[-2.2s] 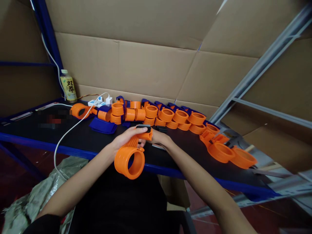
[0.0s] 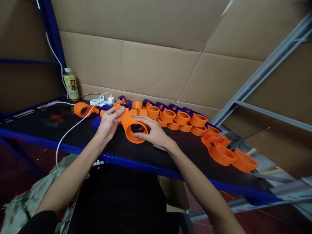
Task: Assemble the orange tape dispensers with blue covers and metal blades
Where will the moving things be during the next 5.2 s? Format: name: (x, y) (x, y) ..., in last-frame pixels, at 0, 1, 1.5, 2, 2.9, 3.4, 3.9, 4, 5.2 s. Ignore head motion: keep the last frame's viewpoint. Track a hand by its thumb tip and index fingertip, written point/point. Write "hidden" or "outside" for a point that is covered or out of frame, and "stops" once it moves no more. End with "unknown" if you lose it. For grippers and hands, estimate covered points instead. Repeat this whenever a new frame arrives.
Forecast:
orange tape dispenser body: (132, 126) (108, 120) (121, 129) (126, 130) (138, 134) (140, 135) (135, 131) (136, 133) (143, 133)
curved blue cover: (96, 122) hidden hidden hidden (150, 116) (149, 119) (144, 128) (145, 132) (150, 131)
small blue side cap: hidden (95, 97) (114, 106) (117, 110) (130, 113) (130, 114) (125, 118) (128, 123) (132, 127)
left hand: (125, 108)/(124, 109) (97, 92)/(112, 92) (113, 101)/(124, 103) (118, 104)/(129, 106) (130, 111)/(135, 111) (131, 111)/(135, 111) (135, 121)/(132, 109) (137, 127)/(134, 110) (141, 131)/(135, 111)
right hand: (136, 130)/(132, 121) (115, 121)/(120, 123) unknown

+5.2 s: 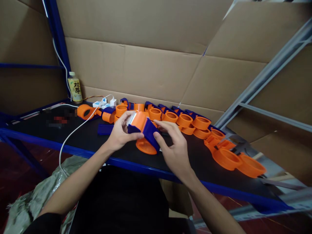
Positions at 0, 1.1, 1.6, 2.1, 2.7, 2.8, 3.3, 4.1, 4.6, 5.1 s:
orange tape dispenser body: (145, 135) (217, 127) stops
orange tape dispenser body: (224, 156) (224, 156) (224, 156) (181, 148) (146, 141) (139, 137) (140, 144) (148, 162) (149, 158) (151, 158)
curved blue cover: (151, 133) (221, 121) (222, 121) (218, 121) stops
metal blade: (162, 150) (162, 150) (162, 150) (162, 150) (162, 150) (162, 150) (157, 149) (150, 134) (151, 133) (150, 130)
black blade holder: (165, 133) (165, 133) (165, 133) (165, 133) (165, 133) (165, 133) (165, 133) (166, 133) (167, 133) (151, 133)
left hand: (142, 134)/(136, 114) (144, 125)/(149, 125) (146, 126)/(151, 128) (148, 128)/(152, 130) (142, 120)/(148, 121) (137, 118)/(143, 119) (142, 123)/(145, 127) (154, 138)/(155, 139) (153, 135)/(155, 137) (153, 134)/(154, 135)
right hand: (153, 135)/(154, 123) (217, 123)/(221, 121) (219, 123)/(225, 118) unknown

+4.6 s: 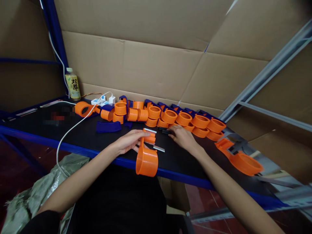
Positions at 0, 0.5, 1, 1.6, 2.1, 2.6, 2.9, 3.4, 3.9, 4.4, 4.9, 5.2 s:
orange tape dispenser body: (147, 157) (149, 156) (148, 157) (141, 171) (141, 163) (141, 157) (141, 143) (137, 144) (135, 145) (132, 147) (138, 145) (140, 140)
metal blade: (150, 131) (149, 128) (146, 129) (156, 136) (152, 132) (148, 127) (134, 119) (134, 119) (134, 119) (134, 119) (134, 114) hidden
black blade holder: (165, 131) (150, 131) (148, 132) (158, 141) (152, 136) (148, 131) (136, 121) (135, 119) (137, 121) (135, 121) (136, 118) (135, 114)
small blue side cap: (128, 124) (128, 124) (128, 124) (128, 124) (130, 129) (138, 125) (143, 122) (144, 120) (144, 120) (142, 122) (143, 120) (141, 117)
left hand: (151, 133)/(153, 136) (151, 132)/(152, 133) (150, 133)/(151, 132) (156, 137)/(159, 150) (152, 129)/(156, 142) (147, 124)/(151, 131) (136, 118)/(137, 119) (134, 115)/(140, 115) (137, 117)/(142, 119) (139, 126)/(139, 126) (139, 123)/(142, 117) (133, 117)/(136, 116)
right hand: (170, 134)/(167, 131) (157, 134)/(154, 129) (154, 136)/(151, 131) (131, 130)/(132, 126) (131, 130)/(131, 124) unknown

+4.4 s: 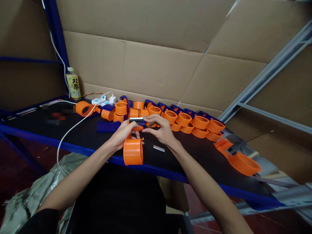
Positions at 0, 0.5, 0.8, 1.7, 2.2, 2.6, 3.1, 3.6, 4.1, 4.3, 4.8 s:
orange tape dispenser body: (133, 147) (138, 145) (139, 140) (124, 130) (140, 160) (142, 153) (136, 132) (141, 126) stops
curved blue cover: (108, 127) (108, 127) (108, 127) hidden hidden hidden (154, 108) (148, 113) (146, 114) (147, 113) (144, 114)
black blade holder: (136, 121) (137, 118) (137, 114) hidden hidden hidden hidden hidden hidden hidden hidden
small blue side cap: (144, 122) (145, 120) (143, 117) hidden hidden hidden (122, 112) (131, 111) (132, 112) stops
left hand: (140, 126)/(140, 125) (140, 123)/(143, 117) (135, 116)/(138, 116) (118, 102)/(131, 106) (144, 125)/(151, 125) (137, 122)/(150, 118) (123, 105)/(134, 100) (131, 109)/(132, 106) (132, 111)/(132, 107) (131, 111)/(131, 106) (135, 116)/(129, 107)
right hand: (142, 130)/(144, 122) (145, 126)/(145, 119) (155, 118)/(148, 113) unknown

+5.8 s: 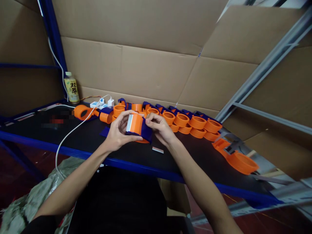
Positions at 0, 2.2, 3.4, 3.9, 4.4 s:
orange tape dispenser body: (138, 127) (226, 155) stops
orange tape dispenser body: (239, 161) hidden hidden (160, 153) (141, 149)
curved blue cover: (146, 131) (229, 147) stops
metal blade: (158, 150) (158, 150) (158, 150) (159, 144) (159, 139)
small blue side cap: (133, 134) (213, 139) stops
left hand: (143, 139)/(136, 114) (146, 130)/(150, 131) (149, 134)/(152, 135) (152, 132)/(153, 126) (145, 127)/(143, 128)

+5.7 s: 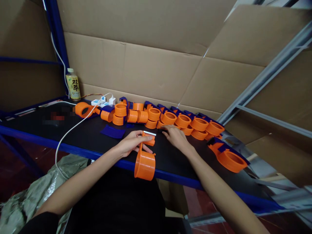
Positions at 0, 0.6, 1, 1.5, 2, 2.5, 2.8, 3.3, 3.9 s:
orange tape dispenser body: (145, 160) (147, 158) (148, 158) (145, 152) (140, 162) (140, 152) (134, 142) (135, 144) (135, 146)
metal blade: (150, 133) (148, 131) (146, 131) (142, 125) (150, 130) (144, 122) (131, 117) (133, 119) (135, 120)
black blade holder: (162, 131) (158, 136) (147, 133) (142, 127) (148, 134) (142, 126) (130, 120) (134, 121) (137, 123)
left hand: (154, 137)/(152, 136) (153, 136)/(151, 134) (154, 137)/(152, 135) (147, 128)/(147, 127) (146, 125)/(150, 137) (143, 121)/(145, 125) (137, 119)/(134, 118) (138, 119)/(138, 119) (140, 121)/(141, 120)
right hand: (164, 132)/(161, 129) (159, 137)/(156, 134) (154, 137)/(151, 134) (152, 131)/(147, 127) (138, 135)/(133, 129) (143, 132)/(140, 131) (148, 126)/(146, 125) (146, 127)/(143, 116) (145, 129)/(142, 115)

